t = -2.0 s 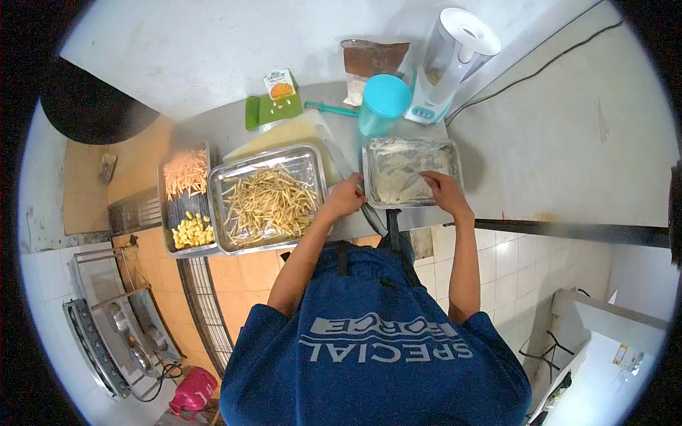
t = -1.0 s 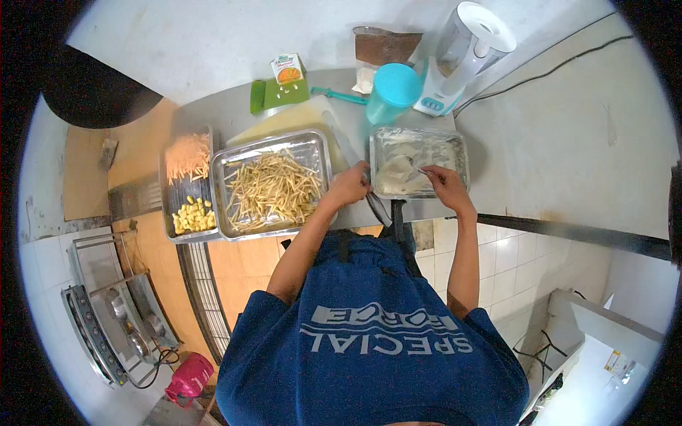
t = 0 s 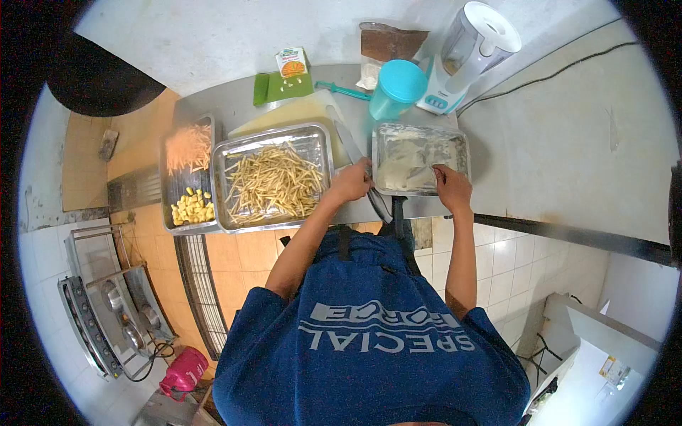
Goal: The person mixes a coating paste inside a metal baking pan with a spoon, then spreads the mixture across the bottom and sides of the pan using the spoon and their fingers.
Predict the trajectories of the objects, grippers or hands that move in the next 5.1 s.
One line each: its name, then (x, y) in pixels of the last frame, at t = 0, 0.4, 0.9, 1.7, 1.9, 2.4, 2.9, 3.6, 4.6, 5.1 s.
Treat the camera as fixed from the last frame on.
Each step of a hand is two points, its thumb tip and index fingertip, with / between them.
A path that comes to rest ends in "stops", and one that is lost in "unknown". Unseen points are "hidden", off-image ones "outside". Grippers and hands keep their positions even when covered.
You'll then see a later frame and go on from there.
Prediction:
metal spoon: (424, 169) (410, 176) (410, 173) (406, 178) (415, 172) (435, 156) (423, 171) (414, 179) (408, 180) (409, 167)
right hand: (437, 171)/(436, 168) (420, 179)/(418, 177) (420, 177)/(419, 174) (417, 179)/(414, 178) (427, 175)/(424, 176) (442, 167)/(437, 164) (431, 172)/(431, 169) (424, 176)/(421, 176) (417, 176)/(417, 176) (416, 170)/(416, 167)

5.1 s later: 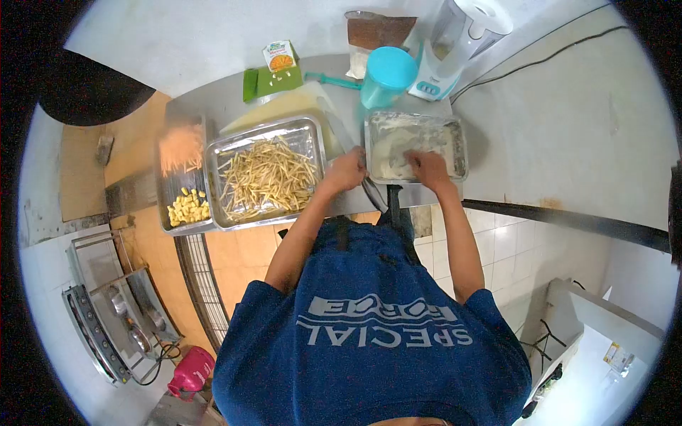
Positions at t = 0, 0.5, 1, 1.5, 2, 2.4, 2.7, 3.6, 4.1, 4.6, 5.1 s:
metal spoon: (403, 155) (405, 166) (413, 151) (402, 165) (400, 154) (424, 136) (390, 144) (391, 127) (415, 127) (426, 136) (400, 165)
left hand: (366, 174)/(362, 154) (366, 173)/(363, 152) (364, 174)/(362, 154) (364, 172)/(359, 151) (364, 173)/(360, 155) (365, 175)/(360, 146) (367, 175)/(361, 140) (366, 175)/(354, 138) stops
right hand: (410, 158)/(410, 155) (413, 166)/(412, 165) (419, 155)/(418, 151) (408, 167)/(407, 166) (409, 158)/(406, 153) (434, 147)/(430, 138) (404, 153)/(399, 144) (406, 138)/(399, 129) (427, 137)/(421, 130) (435, 144)/(428, 135) (412, 168)/(406, 163)

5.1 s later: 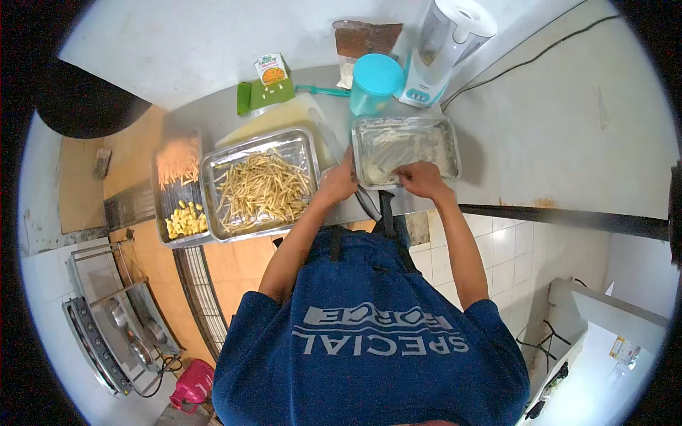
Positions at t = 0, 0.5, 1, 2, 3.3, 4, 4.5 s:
metal spoon: (392, 173) (396, 166) (416, 155) (407, 158) (400, 166) (420, 156) (425, 155)
right hand: (404, 175)/(398, 171) (408, 170)/(402, 167) (434, 161)/(427, 155) (420, 162)/(416, 155) (409, 170)/(405, 167) (437, 162)/(431, 155) (441, 162)/(437, 155)

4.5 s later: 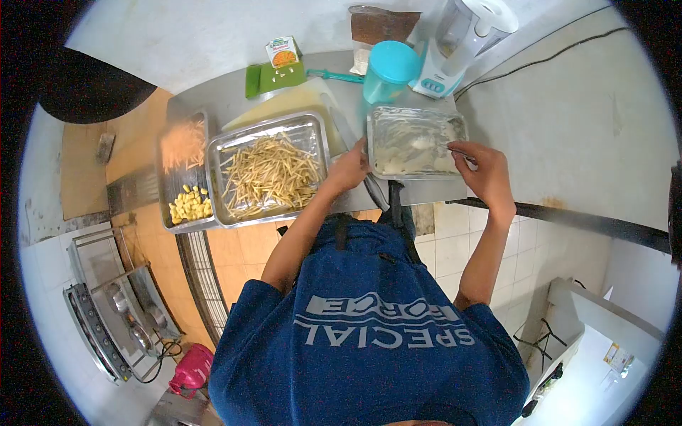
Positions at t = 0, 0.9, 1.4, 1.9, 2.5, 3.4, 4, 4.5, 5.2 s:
metal spoon: (441, 147) (424, 150) (416, 158) (409, 157) (406, 162) (435, 162) (422, 161) stops
right hand: (457, 155)/(454, 148) (432, 160)/(431, 150) (421, 161)/(422, 154) (412, 157)/(416, 152) (413, 164)/(413, 160) (443, 158)/(445, 159) (457, 149)/(445, 147) (448, 154)/(440, 142) (451, 154)/(450, 146)

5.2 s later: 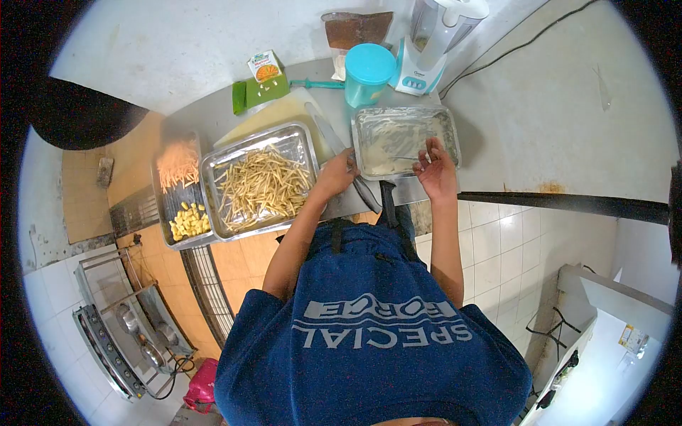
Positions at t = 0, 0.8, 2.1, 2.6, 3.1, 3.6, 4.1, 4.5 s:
metal spoon: (405, 159) (405, 159) (400, 158) (412, 152) (397, 153) (412, 153) (406, 138) (441, 131)
right hand: (435, 149)/(434, 141) (456, 143)/(453, 141) (404, 151)/(405, 151) (413, 148)/(414, 147) (403, 147)/(406, 152) (416, 148)/(419, 151) (407, 137)/(405, 136) (434, 134)/(431, 133)

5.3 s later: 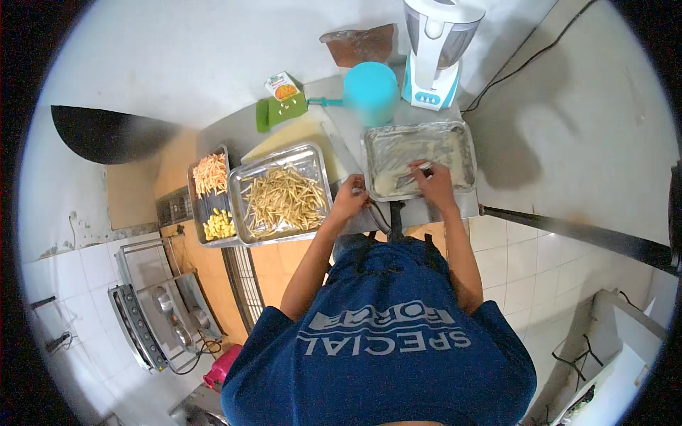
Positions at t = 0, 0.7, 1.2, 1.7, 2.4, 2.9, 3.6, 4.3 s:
metal spoon: (412, 174) (423, 171) (420, 173) (421, 174) (426, 169) (426, 168) (406, 181) (405, 177)
right hand: (413, 166)/(413, 166) (430, 169)/(427, 165) (429, 172)/(428, 169) (429, 173)/(427, 171) (437, 168)/(437, 165) (433, 167)/(434, 162) (408, 179)/(408, 178) (409, 176)/(410, 176)

